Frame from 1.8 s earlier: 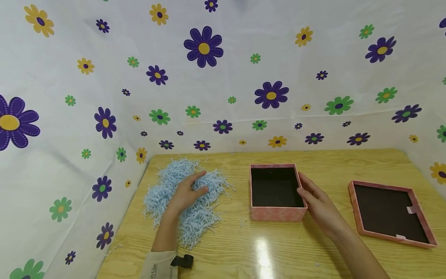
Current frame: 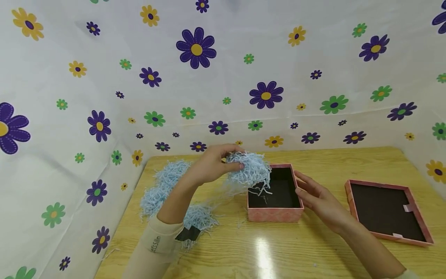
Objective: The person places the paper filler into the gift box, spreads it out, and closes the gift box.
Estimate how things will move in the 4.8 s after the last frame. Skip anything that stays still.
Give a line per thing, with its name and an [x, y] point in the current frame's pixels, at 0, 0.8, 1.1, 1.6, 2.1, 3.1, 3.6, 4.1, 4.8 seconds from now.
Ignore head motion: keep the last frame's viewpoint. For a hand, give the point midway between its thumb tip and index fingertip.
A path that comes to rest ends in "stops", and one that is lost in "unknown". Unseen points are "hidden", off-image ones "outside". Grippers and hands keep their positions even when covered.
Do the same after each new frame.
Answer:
clump of light blue shredded paper: [249, 170] [274, 178] [278, 187] [284, 190] [280, 192] [276, 190] stops
left hand: [245, 160] [278, 167] [283, 176] [285, 172] [285, 177] [229, 169] [199, 190] [201, 221] [205, 213]

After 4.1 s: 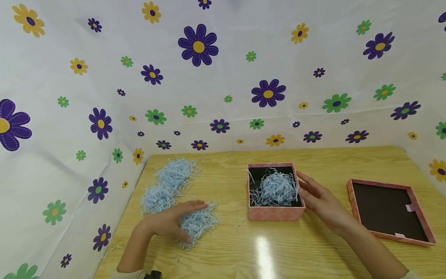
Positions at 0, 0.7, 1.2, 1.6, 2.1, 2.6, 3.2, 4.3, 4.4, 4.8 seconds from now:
clump of light blue shredded paper: [197, 222] [203, 217] [220, 191] [253, 173] [279, 183] [290, 195] [290, 196] hidden hidden hidden
left hand: [202, 220] [206, 211] [222, 187] [251, 168] [276, 177] [287, 196] [287, 196] [289, 201] [288, 201] [284, 188]

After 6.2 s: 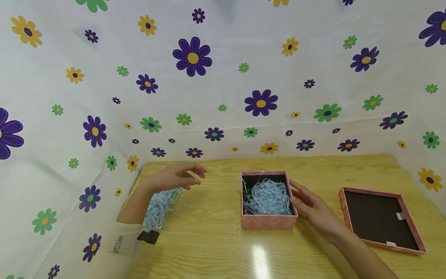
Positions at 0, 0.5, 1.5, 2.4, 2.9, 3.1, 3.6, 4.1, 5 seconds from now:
clump of light blue shredded paper: [157, 209] [157, 209] [154, 220] [148, 197] [187, 174] [212, 174] [258, 179] [274, 175] [265, 197]
left hand: [205, 175] [161, 191] [162, 212] [155, 189] [193, 170] [218, 170] [260, 174] [276, 172] [262, 193]

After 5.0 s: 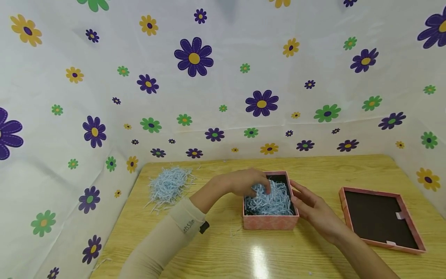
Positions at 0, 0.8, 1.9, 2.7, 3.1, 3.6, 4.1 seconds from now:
left hand: [263, 193] [269, 195] [269, 191] [269, 198] [237, 180] [180, 173] [181, 182]

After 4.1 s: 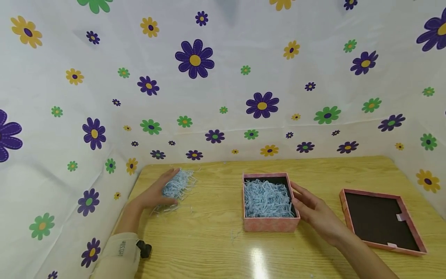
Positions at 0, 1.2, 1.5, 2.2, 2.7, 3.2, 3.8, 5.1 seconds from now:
clump of light blue shredded paper: [175, 187] [177, 169] [189, 163] [247, 145] [286, 148] [283, 176] [273, 200] [276, 201]
left hand: [181, 183] [178, 165] [188, 159] [241, 137] [276, 143] [275, 172] [268, 193] [272, 202]

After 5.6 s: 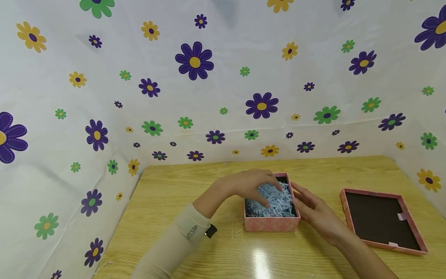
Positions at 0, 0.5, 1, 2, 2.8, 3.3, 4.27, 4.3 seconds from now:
left hand: [275, 197] [263, 205] [266, 196] [260, 205] [273, 194] [280, 208] [270, 192] [268, 193]

